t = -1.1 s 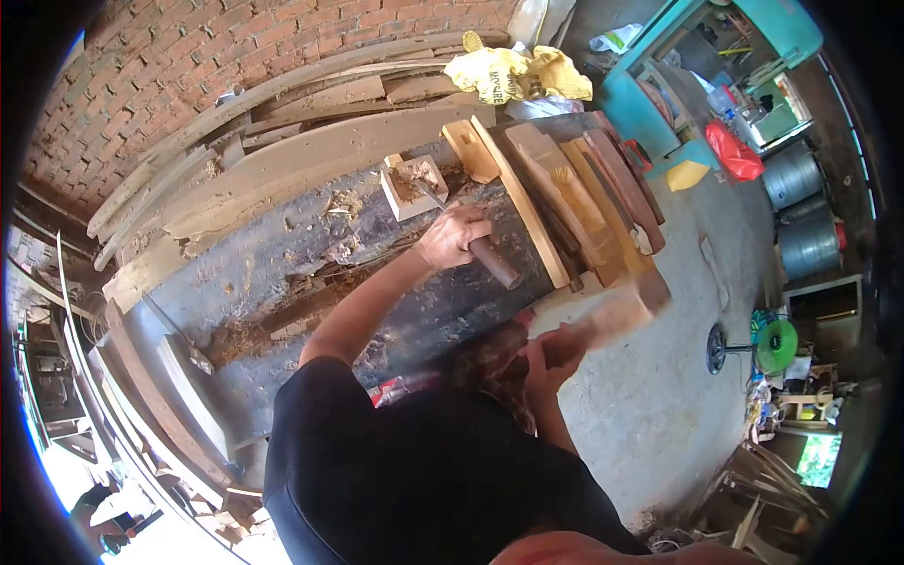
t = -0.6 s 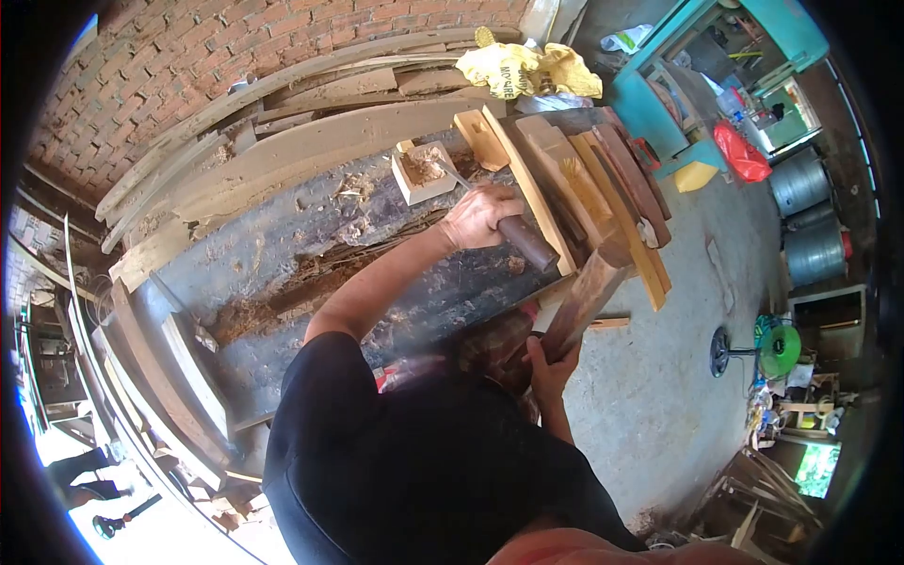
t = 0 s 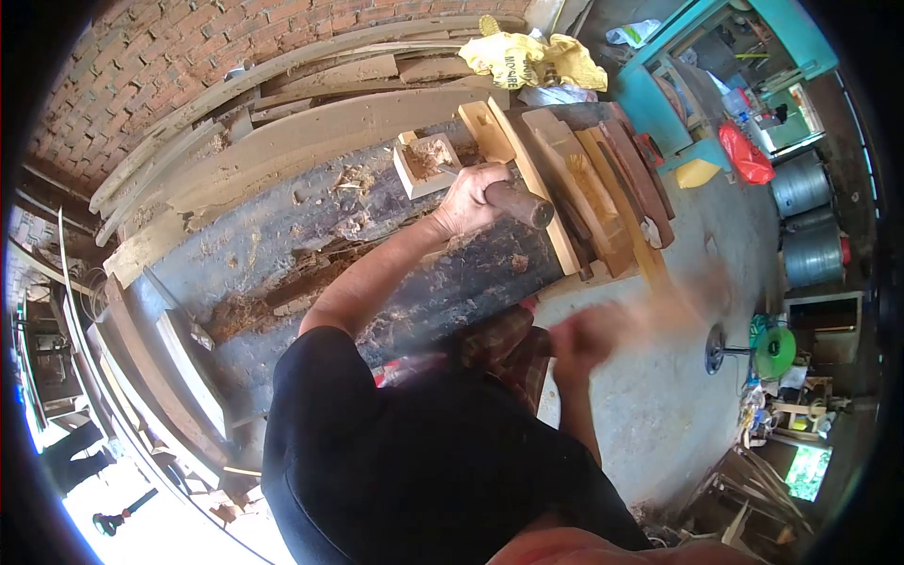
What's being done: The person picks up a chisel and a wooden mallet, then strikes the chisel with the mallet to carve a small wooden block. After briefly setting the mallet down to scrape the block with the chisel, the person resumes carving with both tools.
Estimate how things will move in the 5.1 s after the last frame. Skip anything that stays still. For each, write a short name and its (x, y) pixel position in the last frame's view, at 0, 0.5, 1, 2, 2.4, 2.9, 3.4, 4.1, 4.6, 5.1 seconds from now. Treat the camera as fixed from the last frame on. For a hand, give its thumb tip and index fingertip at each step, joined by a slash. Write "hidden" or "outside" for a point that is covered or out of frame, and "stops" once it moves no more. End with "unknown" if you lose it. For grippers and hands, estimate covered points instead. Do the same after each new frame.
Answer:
wooden-handled chisel: (504, 196) (520, 222) (515, 195) (522, 217) (523, 187) (523, 199) (527, 204) (530, 197) (504, 218) (436, 177)
club-shaped wooden mallet: (643, 319) (624, 301) (690, 350) (625, 307) (712, 314) (710, 342) (613, 264) (710, 312) (610, 260) (552, 291)
small hollowed wooden block: (427, 164) (427, 164) (427, 164) (427, 164) (427, 164) (427, 164) (427, 164) (427, 164) (427, 164) (444, 150)
left hand: (510, 204)/(507, 186) (513, 226)/(525, 211) (516, 203)/(517, 184) (519, 221)/(526, 206) (529, 197)/(525, 183) (525, 210)/(526, 192) (519, 213)/(526, 198) (533, 206)/(534, 188) (506, 219)/(513, 213) (438, 182)/(442, 157)
right hand: (548, 328)/(581, 309) (570, 333)/(599, 318) (589, 332)/(639, 305) (563, 325)/(607, 303) (626, 324)/(678, 300) (595, 316)/(630, 297) (561, 305)/(581, 293) (646, 320)/(684, 304) (570, 316)/(615, 290) (519, 344)/(544, 323)

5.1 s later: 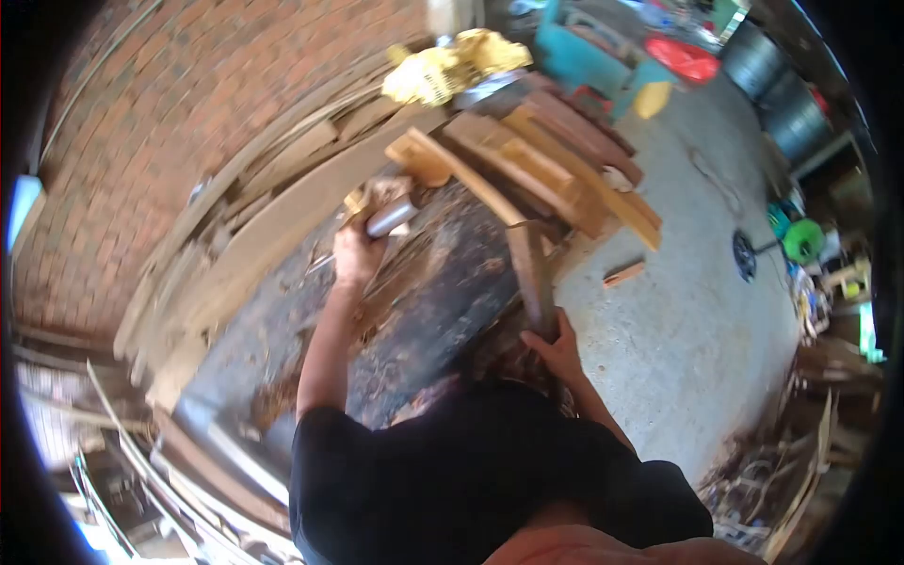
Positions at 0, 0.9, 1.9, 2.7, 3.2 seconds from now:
wooden-handled chisel: (379, 226) (403, 235) (459, 232) (464, 241) (449, 228)
club-shaped wooden mallet: (533, 280) (496, 276) (671, 305) (597, 270) (662, 302)
small hollowed wooden block: (387, 195) (388, 201) (379, 212) stops
left hand: (383, 229)/(376, 206) (394, 242)/(379, 219) (466, 227)/(453, 218) (469, 237)/(461, 227) (456, 226)/(443, 218)
right hand: (519, 341)/(540, 311) (497, 322)/(508, 303) (578, 312)/(584, 293) (546, 305)/(570, 270) (570, 319)/(567, 289)

